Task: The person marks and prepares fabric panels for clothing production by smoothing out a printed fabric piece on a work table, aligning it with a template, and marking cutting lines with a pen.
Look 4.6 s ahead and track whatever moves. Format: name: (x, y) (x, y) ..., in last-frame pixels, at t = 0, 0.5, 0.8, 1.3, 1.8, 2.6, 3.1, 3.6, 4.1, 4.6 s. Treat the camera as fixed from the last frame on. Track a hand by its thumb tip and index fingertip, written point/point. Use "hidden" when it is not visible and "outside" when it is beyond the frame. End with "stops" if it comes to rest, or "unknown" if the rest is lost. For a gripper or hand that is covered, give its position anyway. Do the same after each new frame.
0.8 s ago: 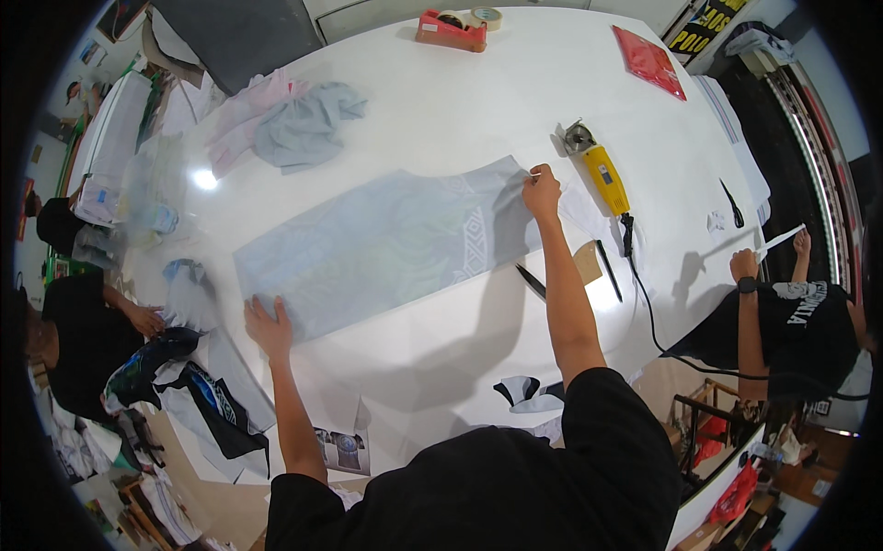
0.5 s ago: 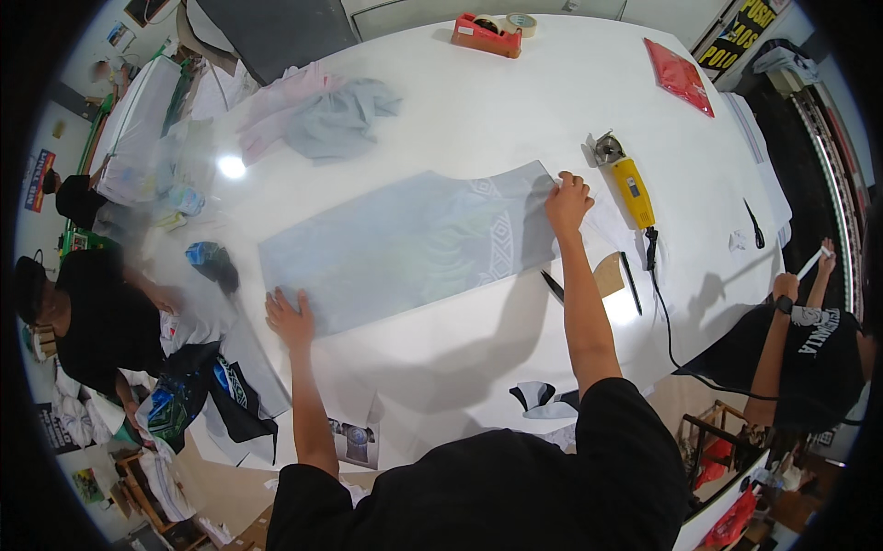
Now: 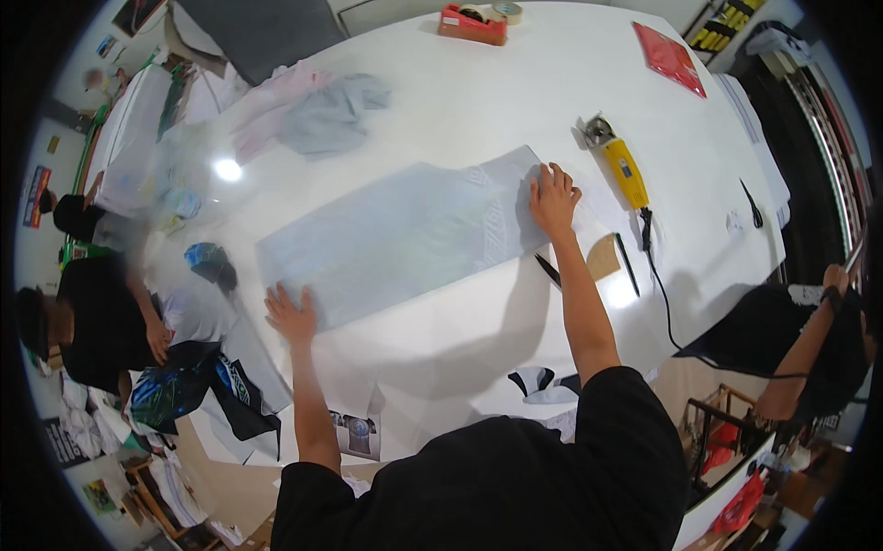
brown cardboard template: (603, 258) (603, 258) (603, 258) (603, 258) (603, 258) (603, 258) (603, 252) (591, 259) (590, 247) (540, 244)
large black tailor scissors: (552, 273) (552, 273) (552, 273) (552, 273) (552, 273) (561, 303) (570, 316) stops
left hand: (304, 294)/(277, 286) (292, 301)/(265, 295) (291, 303)/(265, 297) (293, 303)/(266, 296) (293, 301)/(267, 295) (355, 290)/(316, 275) (355, 293)/(315, 277) (541, 286)/(512, 255) (563, 282)/(539, 243) (546, 270)/(527, 232)
right hand: (536, 184)/(544, 168) (554, 228)/(562, 223) (557, 224)/(565, 223) (565, 227)/(571, 221) (565, 230)/(576, 227) (539, 273)/(539, 255) (584, 261)/(594, 249) (578, 264)/(609, 247) (590, 242)/(596, 232) (561, 239)/(563, 234)

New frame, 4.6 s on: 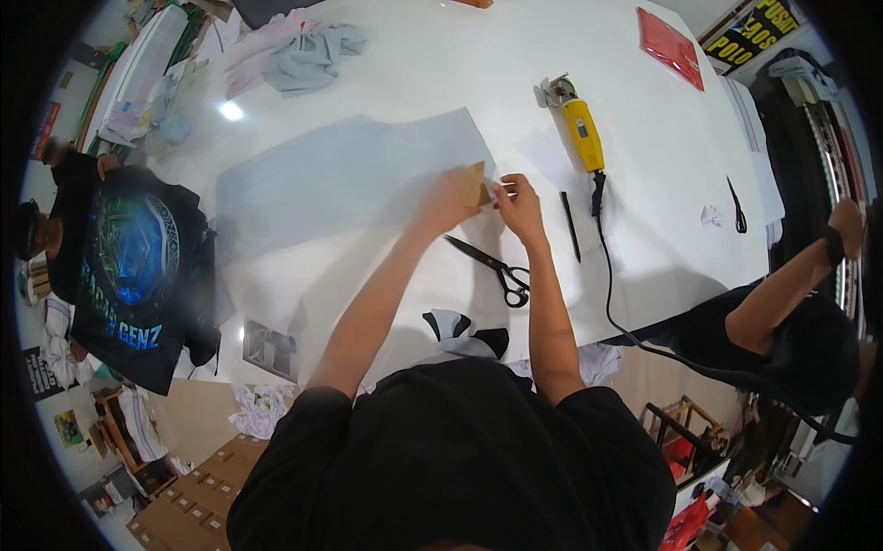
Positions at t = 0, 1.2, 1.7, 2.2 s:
black pen: (571, 226) (533, 180) (518, 179) (514, 179)
right hand: (503, 188)/(509, 185) (522, 170)/(526, 160) (502, 180)/(518, 161) (493, 186)/(516, 160)

